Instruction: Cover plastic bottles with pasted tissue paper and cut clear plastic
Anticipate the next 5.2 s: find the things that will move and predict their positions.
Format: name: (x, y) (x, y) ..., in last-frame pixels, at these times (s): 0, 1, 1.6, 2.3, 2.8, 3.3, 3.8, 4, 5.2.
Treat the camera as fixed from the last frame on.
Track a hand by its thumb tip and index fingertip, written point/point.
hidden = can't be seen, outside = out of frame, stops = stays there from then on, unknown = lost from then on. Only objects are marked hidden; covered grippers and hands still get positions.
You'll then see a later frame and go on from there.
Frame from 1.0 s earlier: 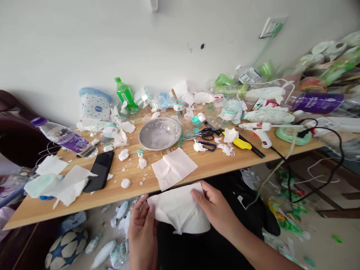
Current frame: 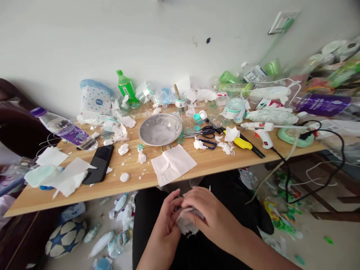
white tissue sheet: (188, 221) (174, 190) (168, 178) (168, 186) (190, 233) outside outside outside outside
left hand: (184, 227)/(180, 192) (156, 180)/(158, 178) (156, 173)/(157, 167) (160, 186)/(163, 185) (179, 220)/(180, 213) outside outside outside outside
right hand: (185, 217)/(181, 207) (173, 165)/(175, 171) (167, 168)/(164, 165) (172, 182)/(169, 182) (199, 223)/(194, 225) outside outside outside outside

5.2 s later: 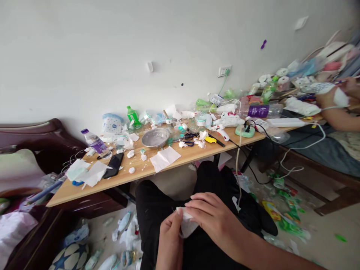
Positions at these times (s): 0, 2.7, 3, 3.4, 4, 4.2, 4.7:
white tissue sheet: (187, 223) (192, 218) (196, 221) (193, 218) (184, 214) (183, 214) (182, 219)
right hand: (192, 218)/(183, 210) (201, 220)/(195, 216) (204, 217)/(198, 215) (197, 201)/(191, 198) (190, 197)/(188, 184) (189, 193)/(188, 194) (189, 198)/(184, 183)

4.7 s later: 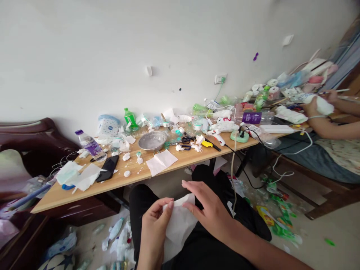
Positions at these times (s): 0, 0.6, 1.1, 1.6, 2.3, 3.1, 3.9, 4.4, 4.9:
white tissue sheet: (179, 224) (181, 232) (183, 234) (185, 229) (185, 234) (176, 235) (173, 198) (166, 164) (164, 157)
left hand: (174, 201)/(173, 202) (179, 212)/(178, 208) (178, 210)/(178, 212) (176, 208)/(182, 206) (169, 205)/(168, 193) (164, 208)/(166, 206) (165, 178)/(165, 181) (160, 160)/(159, 162) (160, 154)/(159, 158)
right hand: (186, 203)/(181, 187) (184, 219)/(178, 202) (184, 213)/(179, 208) (188, 204)/(183, 205) (185, 206)/(178, 199) (174, 218)/(173, 214) (168, 182)/(169, 185) (162, 162)/(162, 165) (162, 161)/(164, 162)

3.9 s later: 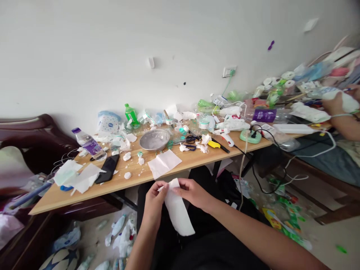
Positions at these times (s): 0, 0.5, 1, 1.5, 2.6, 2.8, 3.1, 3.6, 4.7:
white tissue sheet: (178, 208) (170, 168) (167, 159) (169, 161) (171, 159) (171, 159) (171, 159) (171, 160) (172, 162)
left hand: (169, 185)/(168, 187) (162, 163)/(161, 166) (162, 156)/(162, 160) (165, 156)/(165, 160) (167, 155)/(168, 160) stops
right hand: (172, 190)/(172, 192) (164, 167)/(165, 168) (164, 164)/(167, 165) (171, 167)/(169, 166) (169, 161)/(172, 162) (172, 162)/(173, 162) (171, 162)/(170, 159) (169, 158)/(169, 161) (171, 161)/(170, 163)

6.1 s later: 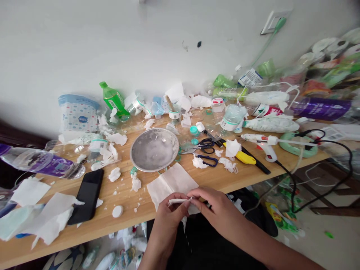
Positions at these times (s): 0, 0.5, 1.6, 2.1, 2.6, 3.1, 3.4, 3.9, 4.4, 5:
white tissue sheet: (188, 206) (190, 209) (186, 209) (190, 219) (196, 199) (199, 191) (207, 177) stops
left hand: (192, 199)/(189, 200) (190, 198)/(190, 203) (184, 203)/(182, 200) (184, 204)/(183, 209) (186, 201)/(183, 200) (174, 197)/(179, 204) (179, 197)/(178, 197) (182, 199)/(182, 200) (184, 201)/(181, 198) (179, 200)/(176, 198)
right hand: (192, 200)/(187, 200) (192, 202)/(187, 199) (194, 204)/(194, 209) (190, 208)/(189, 208) (197, 181)/(192, 183) (193, 165)/(182, 160) (180, 197)/(179, 195) (183, 192)/(184, 199) (185, 196)/(186, 201) (186, 194)/(187, 201)

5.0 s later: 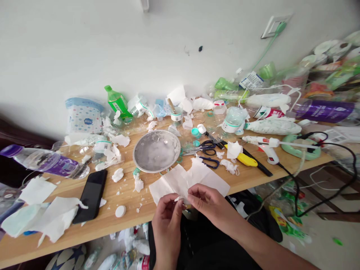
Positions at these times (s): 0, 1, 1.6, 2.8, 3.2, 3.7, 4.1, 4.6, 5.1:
white tissue sheet: (208, 177) (208, 177) (208, 177) (208, 177) (208, 177) (202, 183) (204, 181) (206, 186) (207, 180)
small white tissue strip: (182, 200) (176, 196) (176, 198) (184, 202) (181, 203) (162, 186) (162, 188) (163, 189) hidden
left hand: (181, 200)/(178, 198) (175, 196)/(170, 196) (176, 198)/(172, 197) (185, 204)/(180, 202) (184, 203)/(178, 202) (166, 194)/(170, 189) (162, 198)/(163, 188) (156, 198)/(164, 191) (180, 216)/(186, 204)
right hand: (187, 194)/(188, 201) (193, 192)/(195, 195) (183, 202)/(183, 202) (188, 198)/(188, 204) (202, 198)/(201, 201) (217, 203)/(205, 186) (220, 194)/(206, 185) (204, 184)/(201, 169) (191, 207)/(180, 200)

